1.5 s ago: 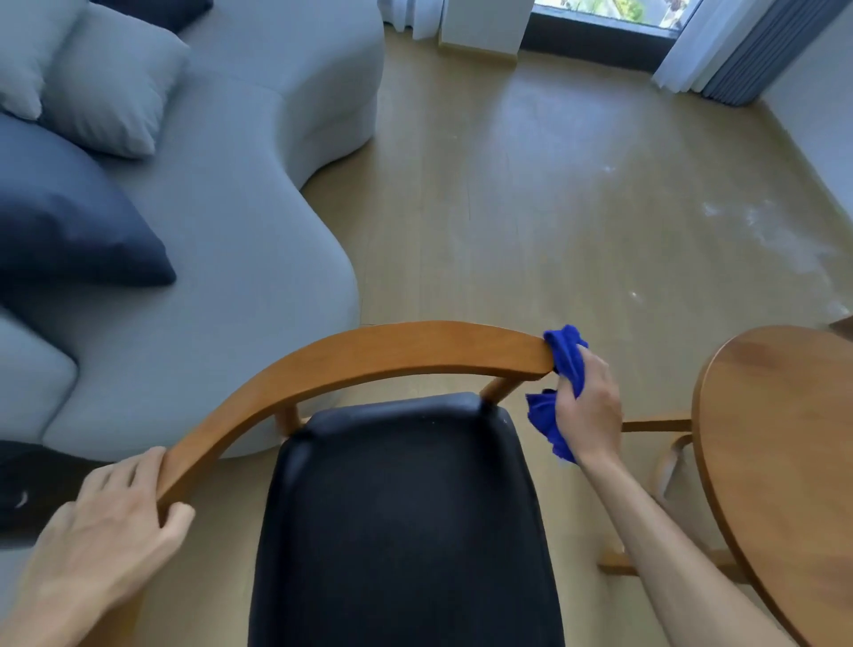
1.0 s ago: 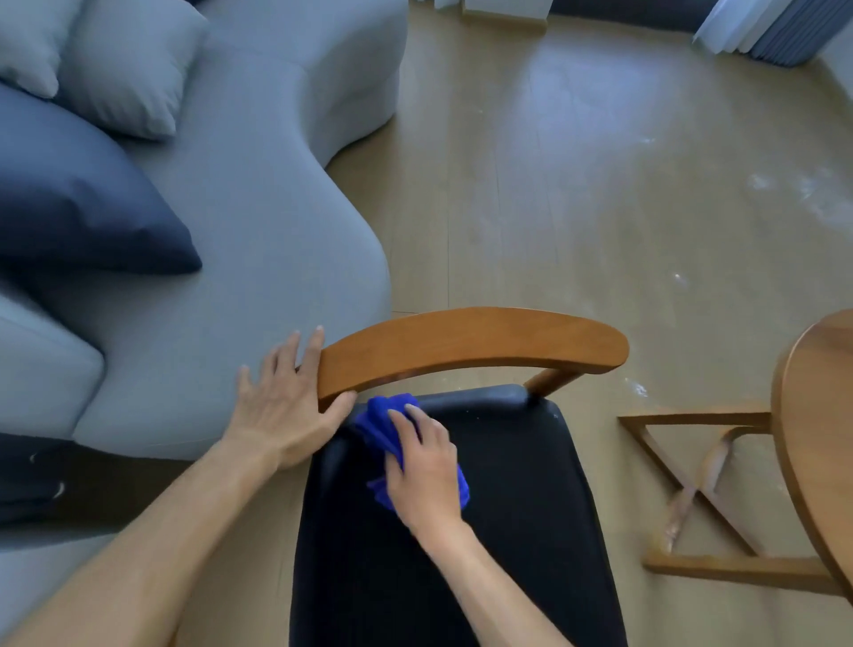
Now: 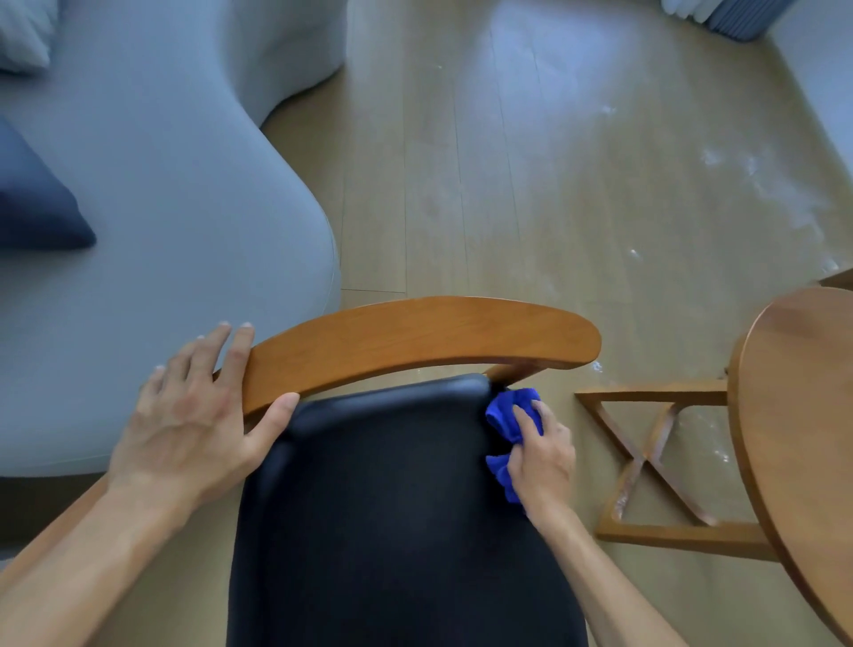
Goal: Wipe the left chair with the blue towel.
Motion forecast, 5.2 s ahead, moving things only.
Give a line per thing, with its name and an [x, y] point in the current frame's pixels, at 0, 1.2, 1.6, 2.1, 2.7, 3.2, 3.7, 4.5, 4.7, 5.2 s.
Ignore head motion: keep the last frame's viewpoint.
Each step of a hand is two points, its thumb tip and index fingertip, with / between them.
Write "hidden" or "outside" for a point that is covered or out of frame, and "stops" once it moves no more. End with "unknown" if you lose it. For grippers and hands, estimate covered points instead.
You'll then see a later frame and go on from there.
blue towel: [513, 438] [416, 515] [436, 482] [452, 494] outside hidden hidden hidden hidden hidden
left hand: [292, 392]/[243, 341] [294, 391]/[244, 337] [293, 391]/[244, 336] [290, 395]/[237, 334] [656, 625]/[697, 568] unknown
right hand: [525, 456]/[514, 421] [428, 510]/[404, 458] [453, 486]/[453, 431] [470, 481]/[452, 452] outside/[721, 580] unknown

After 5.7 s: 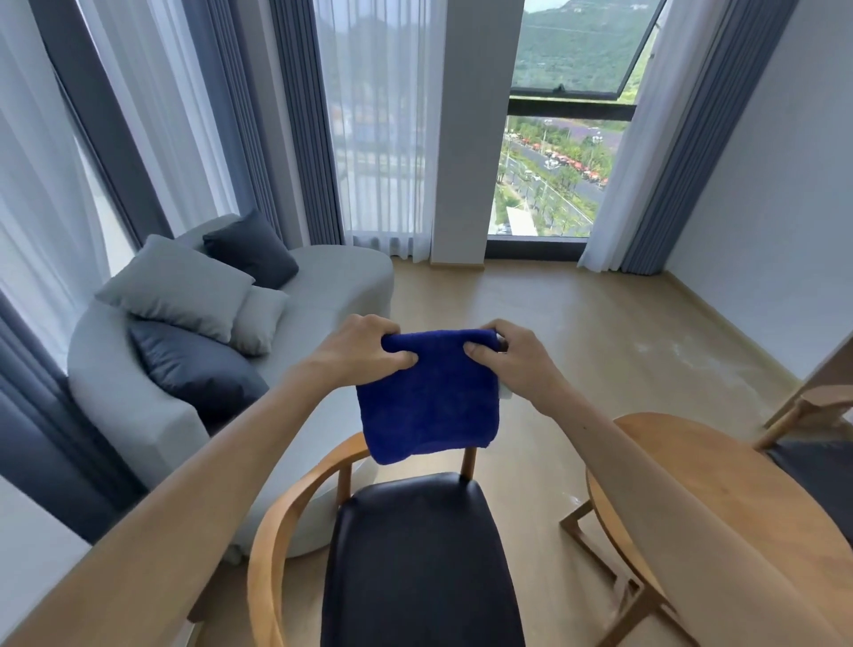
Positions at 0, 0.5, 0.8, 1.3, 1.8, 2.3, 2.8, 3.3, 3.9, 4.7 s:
blue towel: [429, 395] [430, 377] [429, 375] [417, 391] [421, 391] [435, 396] [445, 375] [435, 366] [431, 422] [437, 519]
left hand: [412, 349]/[404, 357] [407, 333]/[407, 331] [406, 343]/[411, 342] [387, 337]/[409, 346] [425, 360]/[416, 352] [433, 355]/[451, 316] [452, 336]/[447, 307] [436, 325]/[425, 290] [415, 377]/[404, 350] [332, 484]/[322, 457]
right hand: [470, 339]/[469, 339] [438, 343]/[445, 339] [466, 327]/[461, 319] [465, 363]/[448, 353] [448, 347]/[435, 341] [455, 352]/[452, 342] [455, 322]/[461, 293] [435, 404]/[438, 370] [425, 429]/[429, 385] [452, 525]/[437, 499]

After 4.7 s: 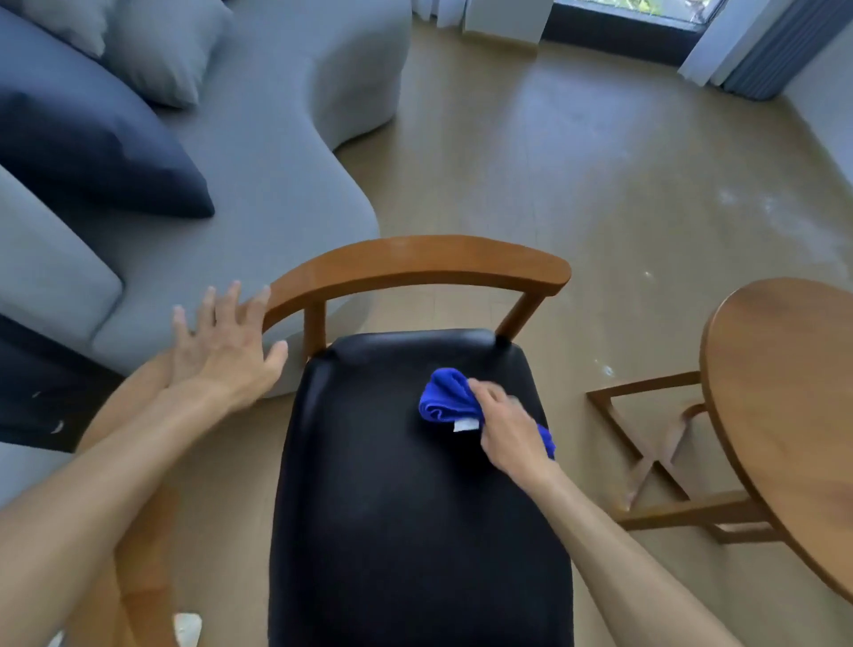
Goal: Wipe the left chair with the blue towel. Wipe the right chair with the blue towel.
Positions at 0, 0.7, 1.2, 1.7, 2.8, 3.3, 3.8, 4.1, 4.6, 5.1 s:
blue towel: [469, 407] [423, 356] [359, 553] [422, 597] [470, 431] [512, 534] outside hidden hidden hidden
left hand: [281, 336]/[260, 283] [301, 313]/[287, 251] [303, 316]/[287, 251] [301, 319]/[289, 253] [301, 321]/[294, 256] [375, 412]/[368, 367] outside unknown
right hand: [494, 421]/[471, 376] [445, 368]/[420, 334] [378, 530]/[355, 520] [425, 601]/[402, 601] [512, 451]/[481, 416] [526, 530]/[512, 495] outside unknown

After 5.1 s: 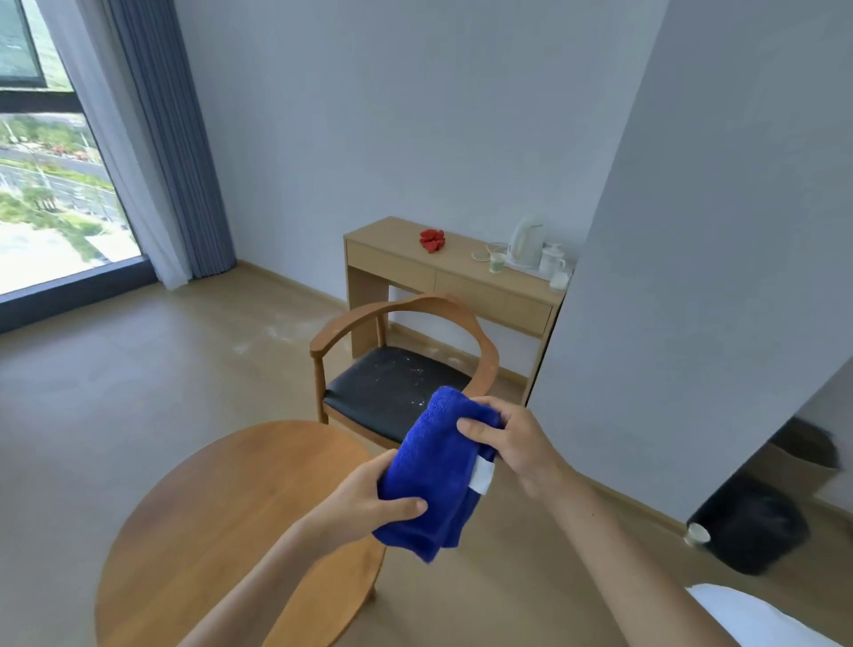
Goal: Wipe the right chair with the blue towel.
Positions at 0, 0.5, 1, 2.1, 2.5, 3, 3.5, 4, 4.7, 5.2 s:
blue towel: [435, 474] [513, 358] [524, 289] [448, 309] [435, 330] [399, 346] [377, 354] [378, 371] stops
left hand: [430, 502]/[430, 465] [499, 376]/[502, 351] [521, 300]/[511, 292] [410, 338]/[391, 341] [406, 364]/[389, 371] [356, 356]/[338, 360] [376, 381]/[363, 386] [397, 377]/[378, 365] [390, 381]/[380, 365] [395, 373]/[381, 365]
right hand: [454, 422]/[452, 411] [526, 340]/[520, 324] [532, 271]/[524, 269] [447, 309]/[438, 304] [433, 331]/[423, 326] [404, 342]/[391, 340] [389, 352]/[382, 354] [409, 307]/[409, 305] stops

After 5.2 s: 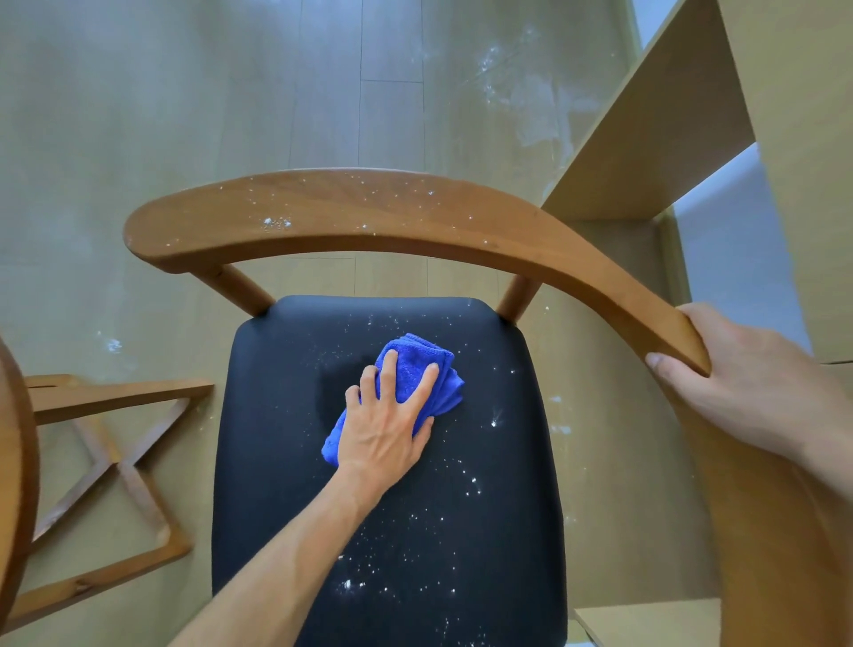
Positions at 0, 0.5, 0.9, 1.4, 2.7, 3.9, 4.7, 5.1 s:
blue towel: [397, 394] [286, 349] [522, 457] [473, 349] [192, 483] [399, 607] [439, 637] [476, 432]
left hand: [423, 421]/[421, 371] [296, 341]/[284, 305] [535, 470]/[548, 461] [484, 376]/[489, 338] [209, 467]/[198, 428] [397, 640]/[433, 600] outside [485, 465]/[502, 431]
right hand: [645, 350]/[663, 331] [646, 349]/[662, 330] [647, 349]/[657, 331] [647, 347]/[659, 328] [641, 332]/[665, 306] [639, 332]/[670, 302] [643, 325]/[670, 300] [639, 323]/[663, 299]

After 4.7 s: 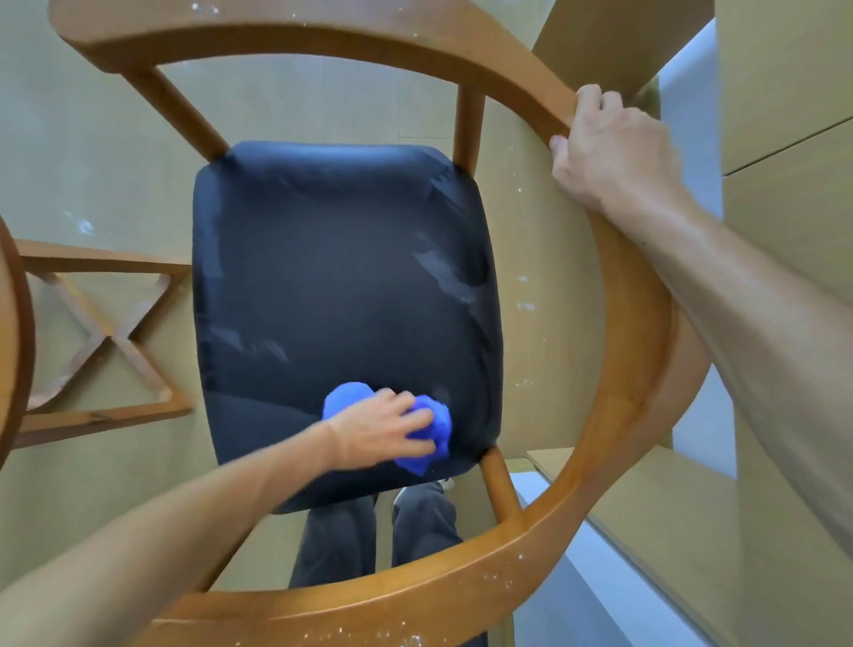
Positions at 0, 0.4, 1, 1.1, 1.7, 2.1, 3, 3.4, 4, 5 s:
blue towel: [393, 424] [428, 269] [285, 229] [306, 297] [244, 289] [291, 402] [296, 398] [237, 437] [336, 455] [363, 487]
left hand: [382, 433]/[417, 432] [435, 298]/[450, 268] [288, 238]/[297, 197] [317, 309]/[332, 281] [238, 300]/[247, 258] [294, 420]/[320, 383] [121, 488]/[135, 430] [158, 538]/[169, 484] [162, 539]/[148, 489] [165, 551]/[159, 500]
right hand: [559, 123]/[588, 103] [557, 124]/[584, 104] [556, 123]/[581, 103] [556, 123]/[581, 103] [555, 128]/[588, 109] [557, 126]/[589, 109] [332, 430]/[286, 385] [265, 461]/[218, 440] [365, 436]/[322, 453] [370, 494]/[340, 515]

